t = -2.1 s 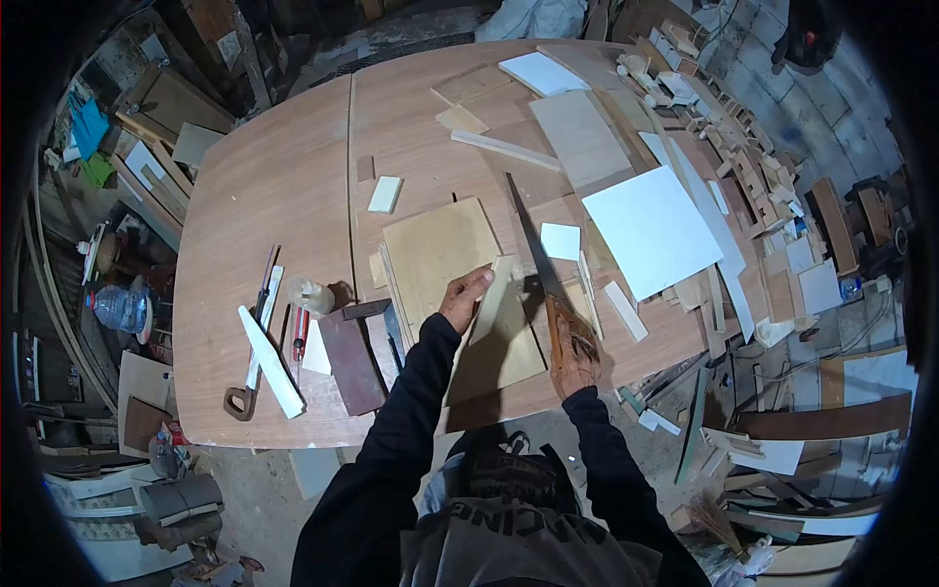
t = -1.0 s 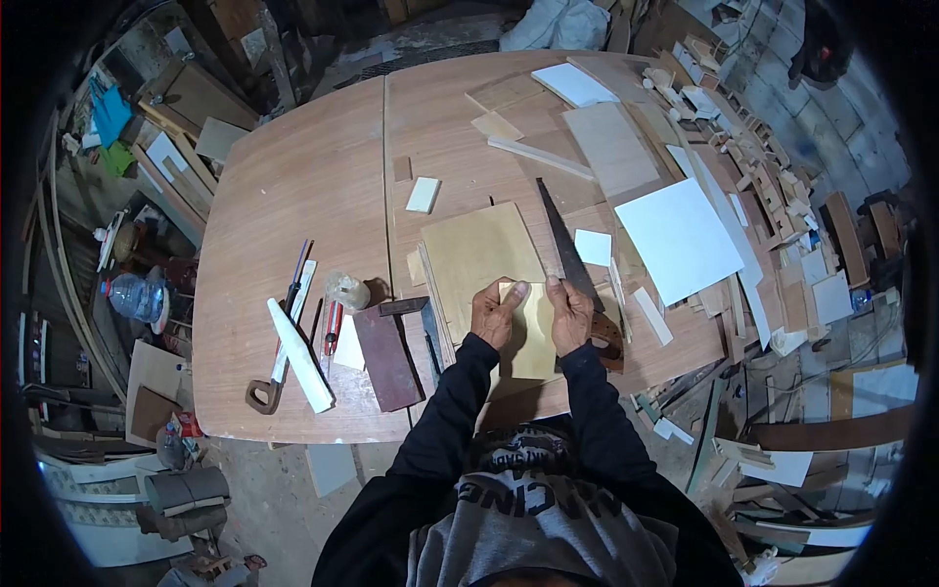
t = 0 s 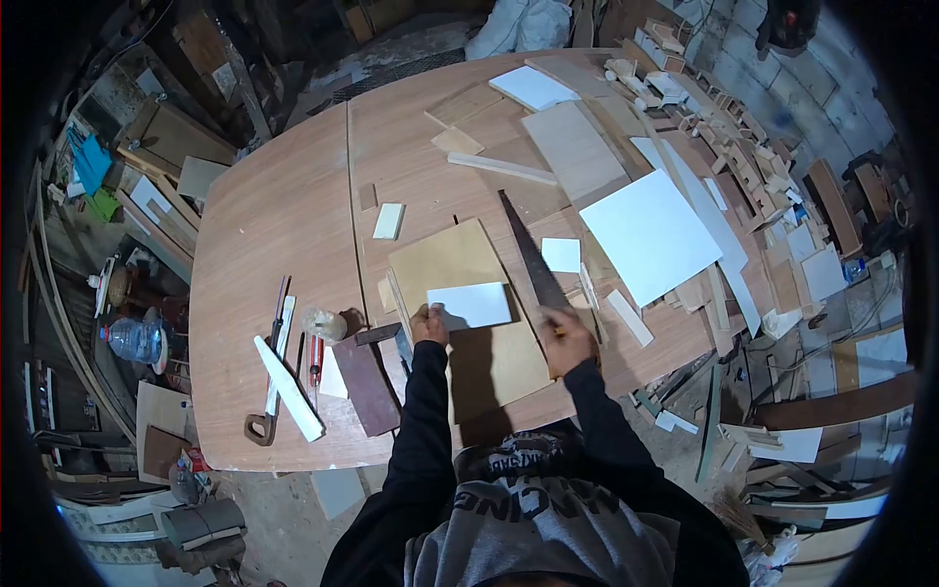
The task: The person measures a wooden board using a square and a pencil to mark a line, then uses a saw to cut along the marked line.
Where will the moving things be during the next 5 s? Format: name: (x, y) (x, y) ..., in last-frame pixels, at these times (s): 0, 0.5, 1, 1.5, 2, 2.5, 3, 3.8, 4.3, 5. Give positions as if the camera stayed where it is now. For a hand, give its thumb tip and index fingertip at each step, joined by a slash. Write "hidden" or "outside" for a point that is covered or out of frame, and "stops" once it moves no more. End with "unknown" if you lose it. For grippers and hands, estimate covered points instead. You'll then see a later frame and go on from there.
hand saw with wooden handle: (546, 288) (546, 288) (546, 288) (546, 288) (545, 289) (559, 286) (576, 274) stops
small white-faced plywood rectangle: (469, 305) (454, 291) (456, 293) hidden hidden hidden (449, 285) (449, 285) (439, 265) (424, 257)
large white-faced plywood square: (650, 236) (651, 232) (655, 225) (509, 278) (464, 323) (471, 332) (489, 337) (513, 333) (514, 335) (476, 324)
left hand: (436, 305)/(442, 310) (422, 292)/(418, 295) (430, 296)/(420, 289) (471, 283)/(467, 267) (427, 356)/(425, 338) (433, 358)/(431, 341) (450, 361)/(447, 343) (425, 327)/(423, 320) (432, 299)/(423, 263) (443, 328)/(435, 312)
right hand: (540, 323)/(543, 308) (647, 284)/(649, 289) (638, 275)/(637, 276) (578, 321)/(564, 296) (560, 380)/(569, 356) (568, 376)/(578, 351) (565, 356)/(575, 337) (582, 344)/(582, 328) (583, 350)/(584, 334) (545, 336)/(546, 313)

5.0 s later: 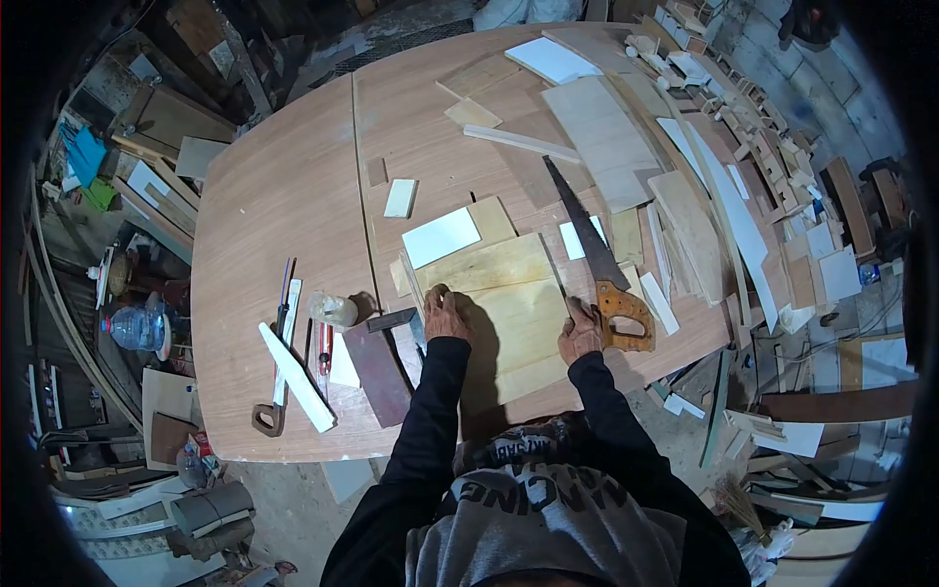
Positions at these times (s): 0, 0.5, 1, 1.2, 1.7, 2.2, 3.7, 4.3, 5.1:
metal try square: (415, 326) (408, 323) (407, 330) (401, 334) (467, 315) (480, 283) stops
left hand: (461, 314)/(452, 296) (421, 328)/(415, 317) (391, 325)/(396, 312) (386, 327)/(391, 315) (431, 301)/(435, 282) (442, 269)/(453, 253) (448, 269)/(456, 248) (459, 292)/(446, 245) (480, 320)/(462, 251)
right hand: (567, 323)/(568, 299) (566, 332)/(569, 318) (546, 359)/(549, 338) (545, 361)/(549, 338) (545, 361)/(546, 344) (515, 380)/(515, 359) (523, 381)/(512, 362) (516, 396)/(510, 361) unknown

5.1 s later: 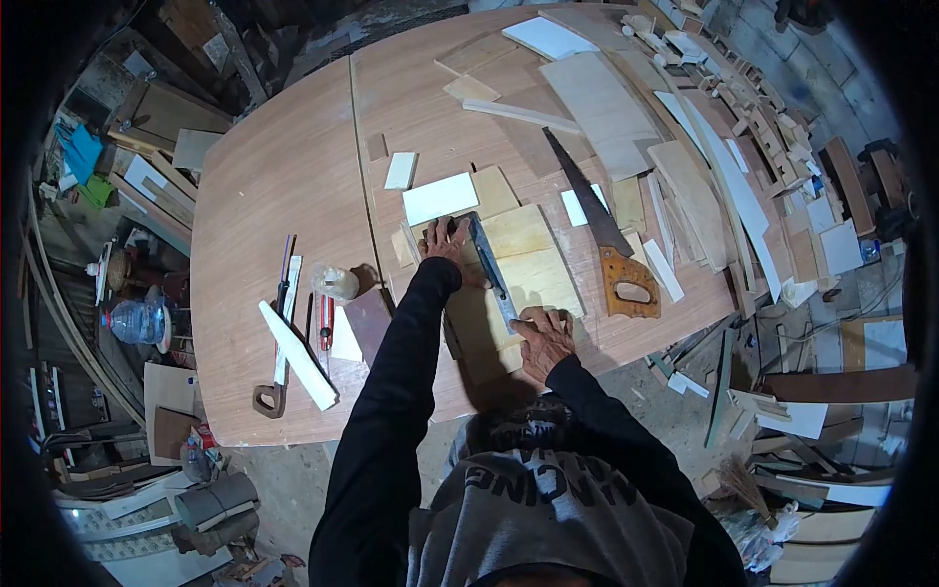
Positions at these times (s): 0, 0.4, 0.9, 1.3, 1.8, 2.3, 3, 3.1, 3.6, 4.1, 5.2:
dark green pencil: hidden hidden (493, 280) (494, 276) (492, 235) (482, 238) (482, 244) (480, 244) (479, 247) (487, 252) (483, 256)
left hand: (484, 287)/(465, 219) (470, 269)/(467, 221) (466, 270)/(466, 222) (465, 266)/(464, 222) (455, 265)/(440, 245) (461, 279)/(463, 248) (459, 281)/(467, 248) (459, 281)/(467, 248) (461, 280)/(470, 249) (459, 281)/(471, 249) (457, 283)/(467, 257)

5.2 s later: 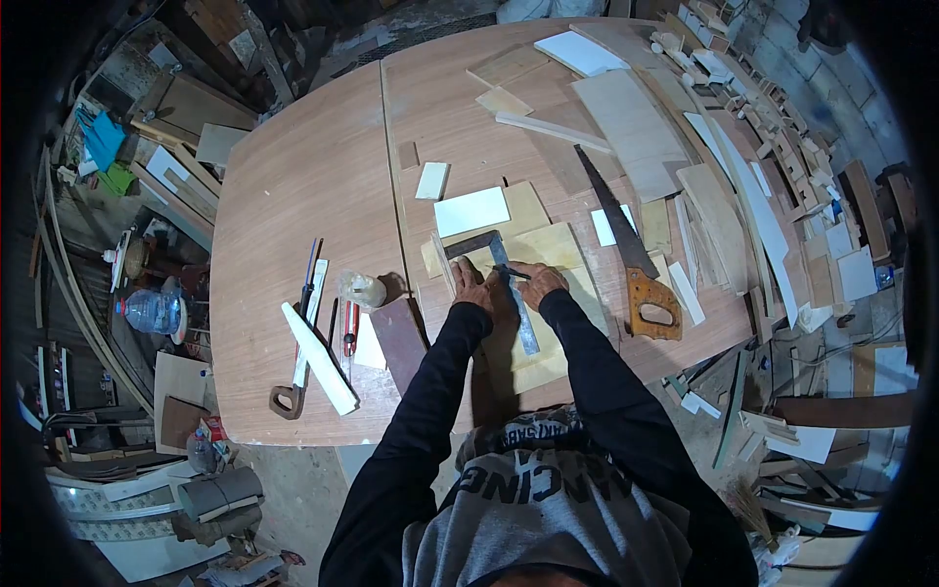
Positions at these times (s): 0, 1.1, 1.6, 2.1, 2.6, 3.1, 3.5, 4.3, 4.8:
dark green pencil: (512, 271) (547, 247) (616, 257) (630, 275) (588, 264) (517, 252) (511, 251) (532, 300) (544, 341)
left hand: (484, 297)/(496, 271) (485, 297)/(499, 266) (501, 313)/(500, 266) (505, 307)/(503, 266) (511, 314)/(501, 266) (500, 293)/(501, 262) (497, 294)/(502, 264) (508, 307)/(501, 261) unknown
right hand: (517, 285)/(508, 263) (552, 254)/(551, 255) (614, 255)/(609, 257) (630, 270)/(627, 270) (592, 270)/(592, 259) (520, 258)/(518, 248) (515, 256)/(513, 247) (562, 291)/(554, 301) (578, 338)/(559, 349)

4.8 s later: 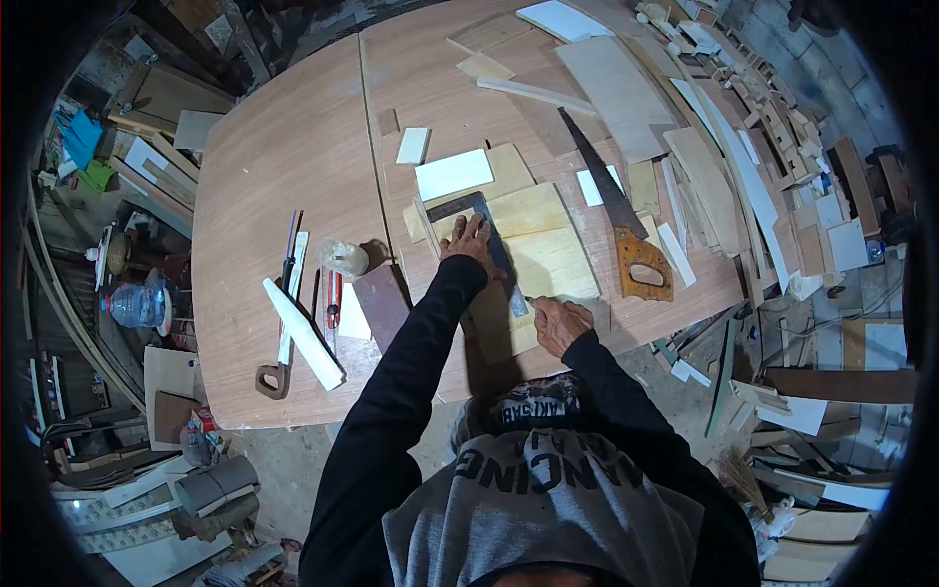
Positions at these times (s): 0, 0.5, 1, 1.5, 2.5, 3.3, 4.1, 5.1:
metal try square: (493, 232) (494, 234) (491, 232) (493, 226) (506, 237) (510, 255) (510, 261) (518, 263)
dark green pencil: (533, 302) (529, 287) (560, 274) (555, 277) (554, 278) (538, 288) (539, 288) (541, 302)
right hand: (567, 299)/(548, 310) (533, 300)/(536, 302) (550, 295)/(569, 280) (541, 317)/(566, 283) (539, 281)/(537, 295) (535, 298)/(542, 276) (536, 301)/(540, 277) (538, 308)/(540, 282)

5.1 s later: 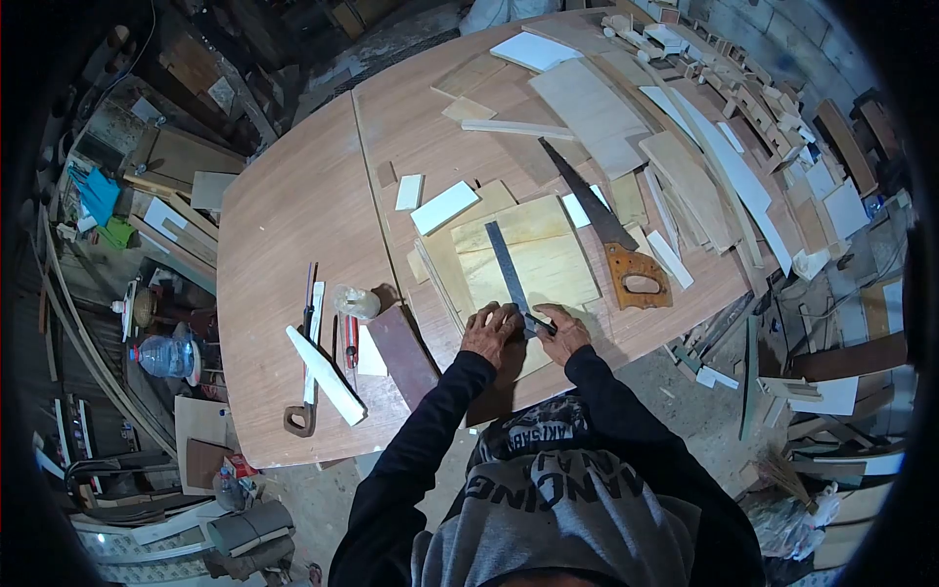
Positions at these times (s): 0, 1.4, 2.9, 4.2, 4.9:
left hand: (500, 342)/(519, 313) (514, 320)/(502, 267) (515, 322)/(504, 268) unknown
right hand: (538, 331)/(537, 306) (536, 331)/(538, 332) (538, 332)/(542, 334) (539, 330)/(538, 330) (543, 322)/(543, 306)

